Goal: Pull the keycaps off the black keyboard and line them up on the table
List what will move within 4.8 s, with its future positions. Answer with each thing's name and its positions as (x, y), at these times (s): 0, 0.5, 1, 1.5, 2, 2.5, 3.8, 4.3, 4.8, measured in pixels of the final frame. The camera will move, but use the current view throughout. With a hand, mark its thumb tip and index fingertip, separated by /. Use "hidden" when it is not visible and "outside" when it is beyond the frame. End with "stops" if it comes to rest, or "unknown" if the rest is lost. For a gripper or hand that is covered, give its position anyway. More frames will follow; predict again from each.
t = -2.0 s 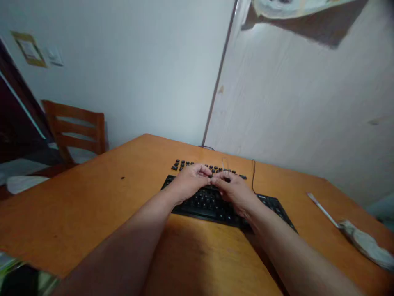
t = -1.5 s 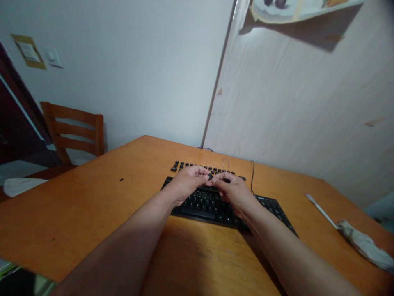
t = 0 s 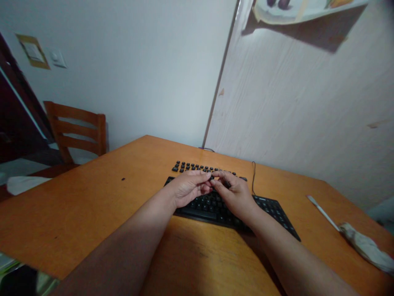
wire keycap puller with black handle: (226, 184) (226, 184) (224, 185) (222, 185) (223, 185) (224, 185) (222, 175) stops
left hand: (212, 176)/(211, 180) (210, 177)/(210, 179) (211, 179)/(210, 179) (210, 176)/(213, 178) (212, 172)/(209, 180) (214, 173)/(211, 184) (167, 205)/(159, 221) unknown
right hand: (215, 183)/(209, 178) (214, 182)/(210, 178) (213, 184)/(210, 179) (211, 185)/(207, 180) (211, 185)/(209, 177) (212, 185)/(210, 178) (215, 179)/(217, 180) stops

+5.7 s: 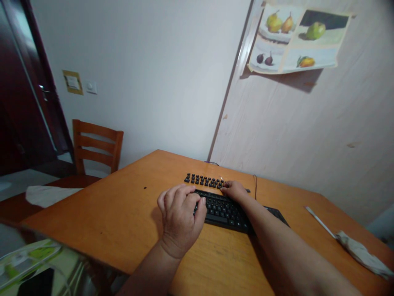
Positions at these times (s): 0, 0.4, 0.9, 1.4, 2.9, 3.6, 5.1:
wire keycap puller with black handle: (227, 185) (227, 185) (228, 185) (232, 182) (252, 179) (241, 188) (231, 195)
left hand: (201, 202)/(201, 202) (201, 202)/(200, 203) (200, 202)/(199, 204) (199, 201)/(198, 203) (206, 168)/(204, 174) (212, 176)/(209, 183) (219, 190)/(215, 195)
right hand: (223, 190)/(224, 192) (223, 190)/(223, 191) (224, 190)/(224, 192) (225, 184)/(227, 187) (245, 179)/(245, 181) (236, 191)/(232, 193) (226, 198)/(226, 202)

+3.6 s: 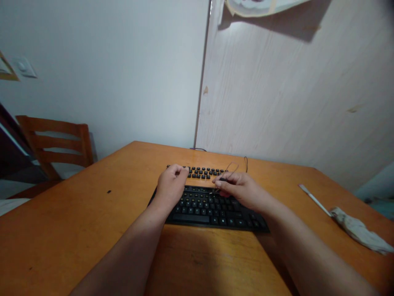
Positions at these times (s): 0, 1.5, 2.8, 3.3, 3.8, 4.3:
wire keycap puller with black handle: (224, 178) (214, 187) (229, 178) (228, 178) (224, 183) (220, 188)
left hand: (188, 168)/(186, 177) (199, 183)/(196, 190) (206, 193)/(210, 187) (207, 192)/(210, 190) (204, 185)/(204, 180) (205, 187)/(206, 182)
right hand: (217, 183)/(214, 186) (207, 193)/(208, 197) (218, 176)/(221, 183) (216, 176)/(219, 183) (212, 181)/(212, 183) (210, 188)/(207, 184)

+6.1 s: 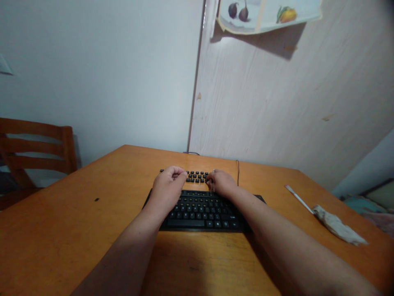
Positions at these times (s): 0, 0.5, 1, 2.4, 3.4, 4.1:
wire keycap puller with black handle: (212, 180) (225, 171) (231, 180) (216, 192) (218, 189) (217, 189)
left hand: (188, 173)/(187, 174) (189, 174)/(188, 176) (196, 181)/(195, 184) (200, 191)/(199, 196) (203, 201)/(201, 197) (201, 202)/(201, 198)
right hand: (209, 183)/(208, 181) (216, 170)/(213, 171) (220, 183)/(221, 184) (209, 195)/(214, 201) (211, 194)/(209, 195) (209, 193)/(212, 199)

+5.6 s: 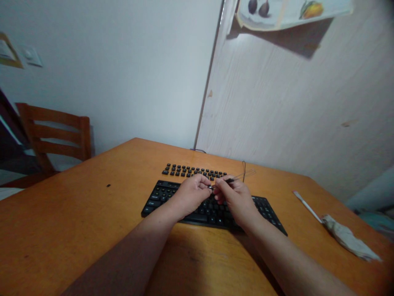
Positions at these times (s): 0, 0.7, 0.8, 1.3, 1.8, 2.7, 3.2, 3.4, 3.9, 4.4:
wire keycap puller with black handle: (228, 181) (235, 176) (231, 178) (226, 186) (226, 185) (231, 175) (223, 176) (222, 176) (222, 176) (243, 166)
black keycap: (211, 188) (209, 184) (209, 184) (210, 185) (210, 185) (220, 179) stops
left hand: (212, 191)/(211, 186) (209, 190)/(208, 182) (209, 190)/(208, 181) (211, 189)/(209, 183) (209, 184)/(209, 183) (199, 174)/(198, 177) (199, 174)/(199, 177) (200, 174)/(199, 178) stops
right hand: (217, 178)/(219, 185) (227, 176)/(224, 181) (225, 177)/(222, 183) (213, 188)/(212, 184) (213, 187)/(211, 185) (223, 182)/(223, 180) (219, 182)/(218, 180) (219, 182)/(218, 180) (218, 182)/(218, 180) (238, 165)/(232, 171)

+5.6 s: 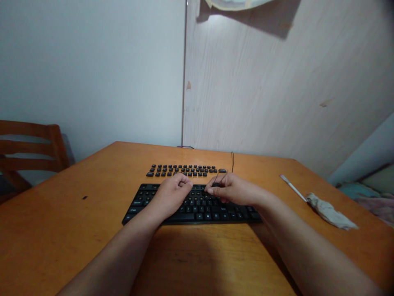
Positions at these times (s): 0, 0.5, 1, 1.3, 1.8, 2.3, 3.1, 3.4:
wire keycap puller with black handle: (218, 184) (214, 186) (217, 181) (223, 175) (219, 175) (216, 176) (210, 187) (218, 177)
black keycap: hidden hidden hidden (210, 191) (201, 187) (195, 185) (196, 185) (204, 177)
left hand: (194, 183)/(192, 186) (194, 185)/(193, 188) (197, 192)/(196, 196) (198, 193)/(197, 196) (203, 192)/(202, 186) (197, 190)/(197, 185) (196, 188)/(195, 182) (194, 183)/(192, 178)
right hand: (209, 192)/(207, 194) (203, 193)/(205, 196) (207, 187)/(211, 191) (213, 180)/(216, 184) (207, 175)/(212, 182) (203, 174)/(207, 181) (200, 191)/(196, 184) (208, 180)/(206, 177)

